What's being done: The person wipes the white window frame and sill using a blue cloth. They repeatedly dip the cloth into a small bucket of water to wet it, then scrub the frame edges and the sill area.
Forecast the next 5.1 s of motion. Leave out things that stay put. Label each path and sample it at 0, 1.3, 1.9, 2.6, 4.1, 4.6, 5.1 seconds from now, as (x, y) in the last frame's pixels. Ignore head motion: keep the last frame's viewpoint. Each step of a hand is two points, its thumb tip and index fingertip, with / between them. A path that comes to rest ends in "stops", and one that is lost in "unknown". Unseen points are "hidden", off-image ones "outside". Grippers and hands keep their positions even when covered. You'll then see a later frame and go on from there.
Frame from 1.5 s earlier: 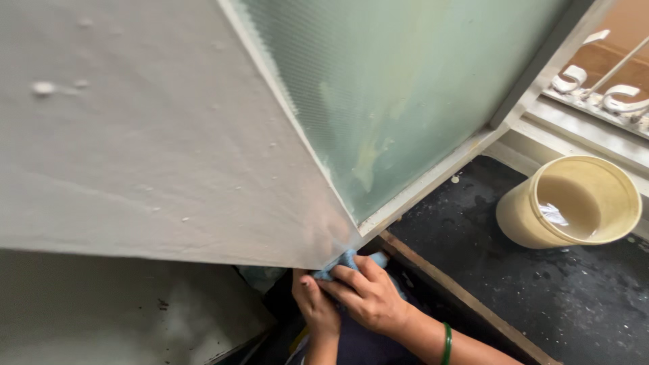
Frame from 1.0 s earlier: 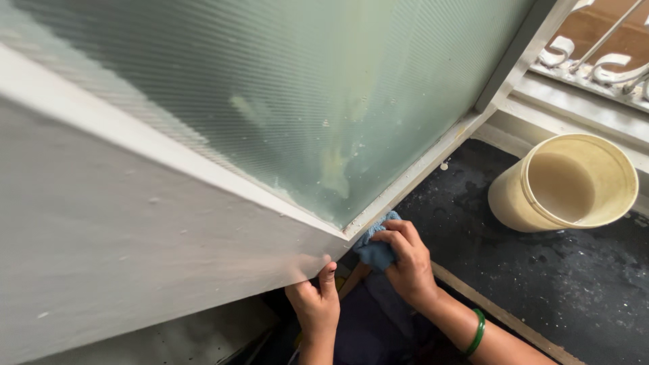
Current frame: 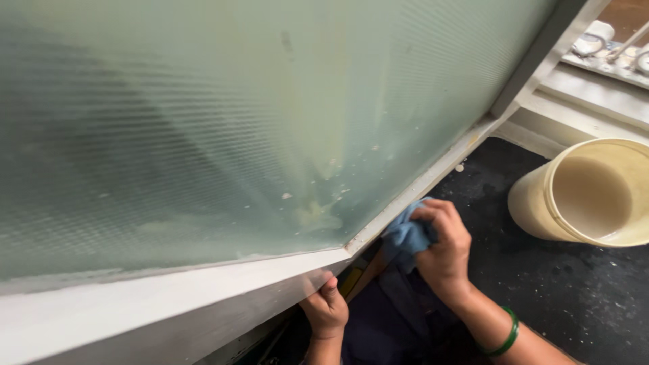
blue cloth: (408, 235) (450, 181) (438, 181) (438, 173) (437, 188) (469, 144) (472, 139)
left hand: (332, 282)/(317, 263) (342, 301)/(305, 287) (410, 238)/(411, 203) (413, 192)/(431, 171) (419, 194)/(437, 176) (417, 192)/(435, 178) (413, 195)/(431, 181)
right hand: (403, 231)/(412, 216) (456, 194)/(447, 169) (444, 194)/(433, 173) (427, 201)/(434, 163) (406, 209)/(454, 166) (462, 158)/(490, 121) (461, 161)/(493, 118)

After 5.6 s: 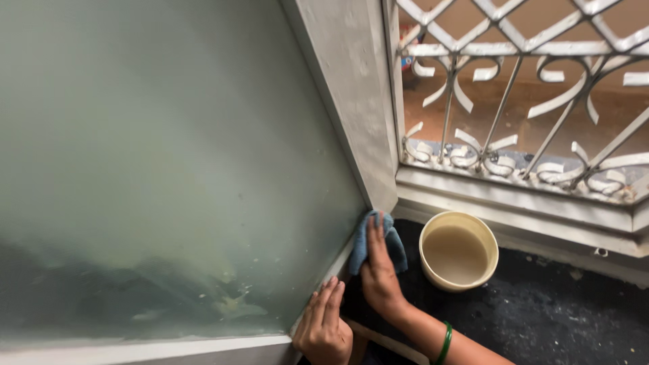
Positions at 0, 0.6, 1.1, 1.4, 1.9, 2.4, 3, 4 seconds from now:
blue cloth: (373, 241) (359, 263) (366, 341) (352, 335) (354, 212) (286, 306) (364, 243) (366, 100)
left hand: (324, 300)/(338, 279) (334, 308)/(316, 283) (363, 335)/(347, 310) (342, 340)/(329, 313) outside outside outside outside
right hand: (370, 263)/(372, 216) (349, 294)/(343, 252) (413, 339)/(377, 332) (432, 308)/(418, 293) (382, 189)/(388, 159) (290, 348)/(253, 355) (361, 270)/(358, 250) (371, 141)/(387, 103)

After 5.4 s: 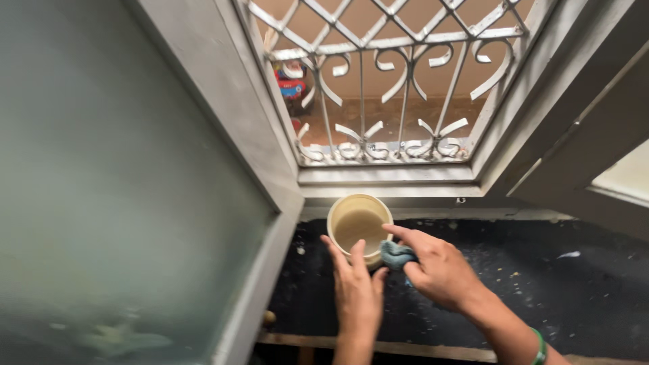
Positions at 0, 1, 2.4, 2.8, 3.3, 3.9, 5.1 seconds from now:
blue cloth: (396, 254) (507, 219) (478, 217) (457, 249) hidden hidden hidden
small cream plastic bucket: (360, 229) (423, 227) (444, 232) stops
left hand: (384, 269)/(358, 239) (442, 263)/(430, 254) (453, 221)/(452, 194) (436, 236)/(436, 204) (418, 227)/(425, 200) (410, 220)/(422, 196) (404, 220)/(410, 197)
right hand: (411, 262)/(390, 223) (509, 227)/(504, 202) (496, 223)/(478, 197) (474, 251)/(462, 246) (456, 241)/(445, 245) (438, 249)/(436, 252) (428, 252)/(431, 252)

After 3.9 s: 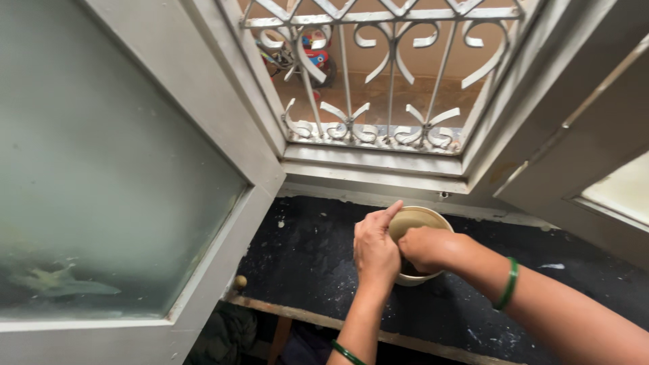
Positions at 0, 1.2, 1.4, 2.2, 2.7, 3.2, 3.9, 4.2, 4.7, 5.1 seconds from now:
blue cloth: hidden hidden (417, 241) (405, 228) (415, 223) (428, 217) (416, 207) (406, 214) (408, 228) (417, 201)
left hand: (381, 228)/(400, 203) (375, 227)/(387, 202) (390, 229)/(390, 189) (398, 237)/(393, 206) (391, 241)/(392, 205) (423, 231)/(418, 185) (415, 203)/(405, 176) (406, 205)/(388, 186) (400, 211)/(391, 208) (384, 226)/(385, 164)
right hand: (414, 260)/(412, 262) (402, 261)/(407, 261) (415, 243)/(401, 231) (424, 239)/(395, 200) (416, 244)/(411, 241) (447, 224)/(435, 203) (436, 193)/(409, 188) (407, 248)/(397, 208) (423, 229)/(407, 202) (424, 222)/(408, 193)

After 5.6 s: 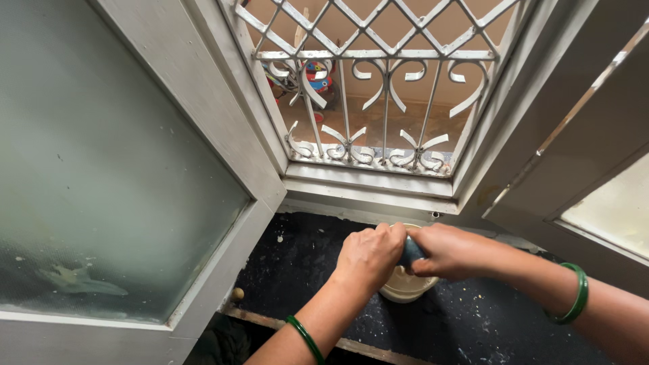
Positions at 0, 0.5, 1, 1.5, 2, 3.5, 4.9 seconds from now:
blue cloth: (411, 252) (409, 254) (441, 244) (425, 258) (410, 251) (434, 257) hidden
left hand: (389, 244)/(389, 242) (401, 268)/(413, 254) (402, 264)/(412, 225) (404, 245)/(402, 246) (396, 259)/(400, 253) (419, 255)/(414, 245) (422, 272)/(414, 258)
right hand: (414, 272)/(411, 245) (424, 248)/(420, 240) (435, 248)/(420, 241) (426, 273)/(425, 264) (421, 255)/(420, 240) (426, 269)/(429, 268) (421, 254)/(427, 250)

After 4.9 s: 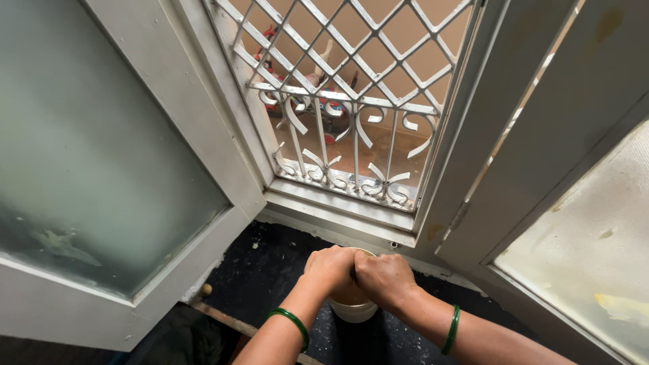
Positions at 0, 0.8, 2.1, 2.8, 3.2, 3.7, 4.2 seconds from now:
blue cloth: hidden (363, 260) (451, 221) (439, 205) (453, 220) (440, 216) (446, 198)
left hand: (355, 282)/(352, 269) (344, 263)/(359, 236) (428, 210)/(431, 208) (435, 199)/(449, 179) (435, 202)/(450, 195) (442, 195)/(441, 189) (421, 176)/(429, 167)
right hand: (360, 267)/(366, 265) (360, 270)/(381, 256) (474, 231)/(477, 200) (462, 203)/(465, 199) (459, 212)/(463, 207) (446, 206)/(451, 207) (483, 210)/(485, 214)

